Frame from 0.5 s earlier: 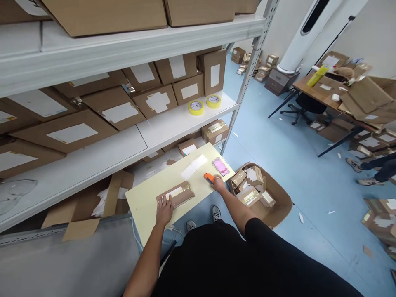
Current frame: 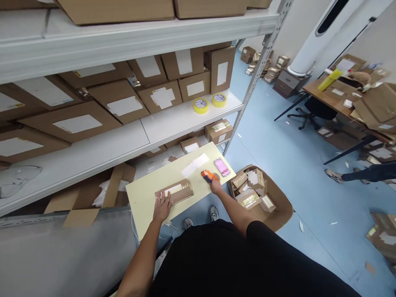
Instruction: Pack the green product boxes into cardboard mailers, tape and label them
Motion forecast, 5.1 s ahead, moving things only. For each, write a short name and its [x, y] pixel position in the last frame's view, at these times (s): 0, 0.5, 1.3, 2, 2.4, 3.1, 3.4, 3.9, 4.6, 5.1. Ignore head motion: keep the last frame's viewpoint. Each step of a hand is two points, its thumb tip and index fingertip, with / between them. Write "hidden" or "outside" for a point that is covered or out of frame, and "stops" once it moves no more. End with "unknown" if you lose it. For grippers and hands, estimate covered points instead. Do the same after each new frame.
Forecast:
small cardboard mailer box: [174, 193] [172, 197] [170, 201] [170, 201] [170, 201] [171, 199] [171, 198] [175, 195] [168, 195] [144, 208]
orange and blue tape dispenser: [209, 177] [179, 190] [183, 191] [183, 187] [182, 190] [179, 191] [179, 191] [180, 189] [190, 185] [153, 201]
left hand: [172, 200]/[169, 192] [173, 201]/[171, 192] [174, 188]/[174, 188] [145, 195]/[149, 192] [143, 204]/[146, 204] unknown
right hand: [209, 183]/[210, 179] [178, 196]/[180, 194] [179, 201]/[182, 197] [179, 192]/[186, 189] [178, 196]/[183, 190] [173, 197]/[183, 189] [173, 197]/[183, 188] [174, 196]/[185, 185] [184, 190]/[195, 183] [146, 207]/[159, 196]

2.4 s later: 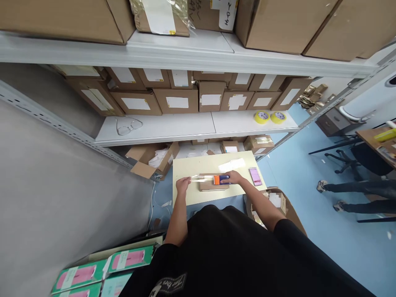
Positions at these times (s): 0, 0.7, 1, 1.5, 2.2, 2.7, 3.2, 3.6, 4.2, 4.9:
small cardboard mailer box: [212, 183] [212, 182] [212, 182] [216, 180] [209, 178] [194, 179] [210, 182] [207, 181] [190, 185] [208, 184]
orange and blue tape dispenser: [221, 179] [218, 178] [217, 179] [219, 178] [230, 177] [199, 178] [223, 181] [226, 182] [193, 184] [239, 186]
right hand: [221, 182]/[224, 179] [216, 181]/[223, 178] [215, 181]/[223, 177] [217, 181]/[225, 176] [227, 178]/[235, 178] [197, 179]/[206, 175] [225, 182]/[231, 180] [227, 182]/[233, 183] [193, 185]/[199, 182] [238, 186]/[245, 185]

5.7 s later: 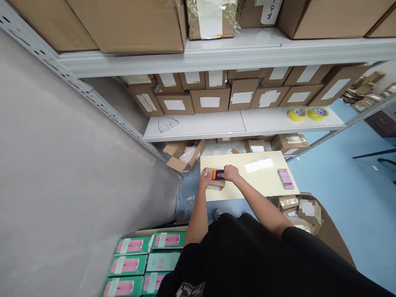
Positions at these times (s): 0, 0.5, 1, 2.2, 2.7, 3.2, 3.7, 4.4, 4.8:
small cardboard mailer box: [213, 179] [227, 176] [225, 175] [234, 167] [238, 164] stops
orange and blue tape dispenser: [218, 175] [255, 179] [249, 177] [267, 182] stops
white shipping label: [252, 167] [252, 167] [252, 167] [252, 167] [252, 167] [255, 162] [254, 164] [270, 161] [282, 158]
left hand: [210, 170]/[206, 168] [223, 169]/[218, 166] [221, 168]/[216, 166] [226, 175]/[226, 172] [234, 175]/[230, 170] [254, 165]/[252, 156] [254, 163]/[253, 163] [272, 155]/[267, 156] [285, 150]/[280, 149]
right hand: [218, 175]/[225, 172] [252, 177]/[260, 177] [251, 179]/[253, 180] [248, 175]/[243, 173] [252, 173]/[247, 172] [265, 163]/[262, 160] [262, 168]/[259, 162] [286, 158]/[284, 162] [298, 158]/[294, 158]

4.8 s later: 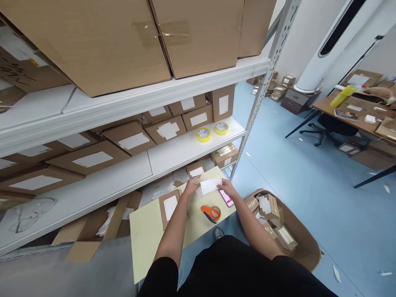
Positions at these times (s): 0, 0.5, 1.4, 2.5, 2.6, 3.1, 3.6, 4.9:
white shipping label: [210, 186] [182, 200] [137, 219] [156, 210] [159, 210] [174, 216] [177, 213] [154, 207]
left hand: [205, 181]/[204, 179] [182, 207]/[180, 213] [131, 232]/[137, 229] [155, 221]/[157, 220] [158, 219]/[154, 215] [177, 217]/[178, 212] [176, 213]/[178, 209] [147, 205]/[154, 203]
right hand: [217, 185]/[217, 184] [191, 196]/[191, 191] [148, 225]/[152, 225] [170, 215]/[173, 215] [171, 215]/[174, 215] [175, 217]/[177, 217] [177, 213]/[180, 214] [178, 203]/[184, 205]

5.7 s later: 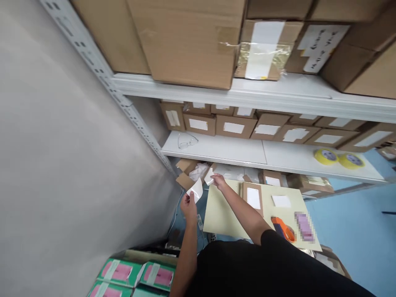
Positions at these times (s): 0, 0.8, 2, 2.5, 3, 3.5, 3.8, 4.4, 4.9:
small cardboard mailer box: [252, 199] [252, 199] [253, 194] [253, 195] [252, 193] [245, 192] [240, 191] [330, 225] outside
white shipping label: hidden [234, 186] [252, 194] [251, 195] [251, 192] [241, 191] [235, 189] [317, 218] [379, 277]
right hand: [210, 175]/[213, 175] [239, 191]/[237, 196] [256, 202]/[258, 198] [256, 202]/[258, 200] [259, 207]/[258, 201] [247, 201]/[247, 196] [244, 201]/[243, 195] [324, 242]/[324, 233] outside

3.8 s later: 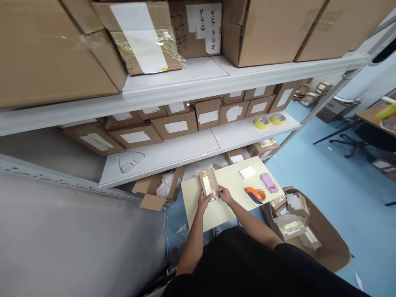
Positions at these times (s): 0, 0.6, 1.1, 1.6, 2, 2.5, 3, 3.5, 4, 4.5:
small cardboard mailer box: [210, 185] [280, 177] [334, 199] [338, 208] hidden hidden hidden hidden hidden hidden
orange and blue tape dispenser: [255, 195] [255, 195] [255, 195] [255, 195] [255, 195] [255, 195] [255, 195] [256, 191] [259, 181] [265, 177]
white shipping label: [207, 185] [272, 176] [320, 194] hidden hidden hidden hidden hidden hidden hidden
left hand: [214, 192]/[208, 185] [272, 189]/[265, 174] [319, 195]/[306, 181] [318, 184]/[312, 178] [289, 174]/[283, 166] [239, 173]/[234, 164] [247, 184]/[242, 177] [254, 201]/[248, 196] [252, 193]/[247, 188] [259, 177]/[255, 170]
right hand: [218, 192]/[215, 186] [281, 192]/[281, 185] [331, 210]/[332, 207] [352, 198]/[348, 192] [307, 179]/[304, 173] [261, 173]/[259, 166] [261, 184]/[260, 175] [255, 199]/[254, 193] [262, 189]/[259, 183] [266, 184]/[266, 180]

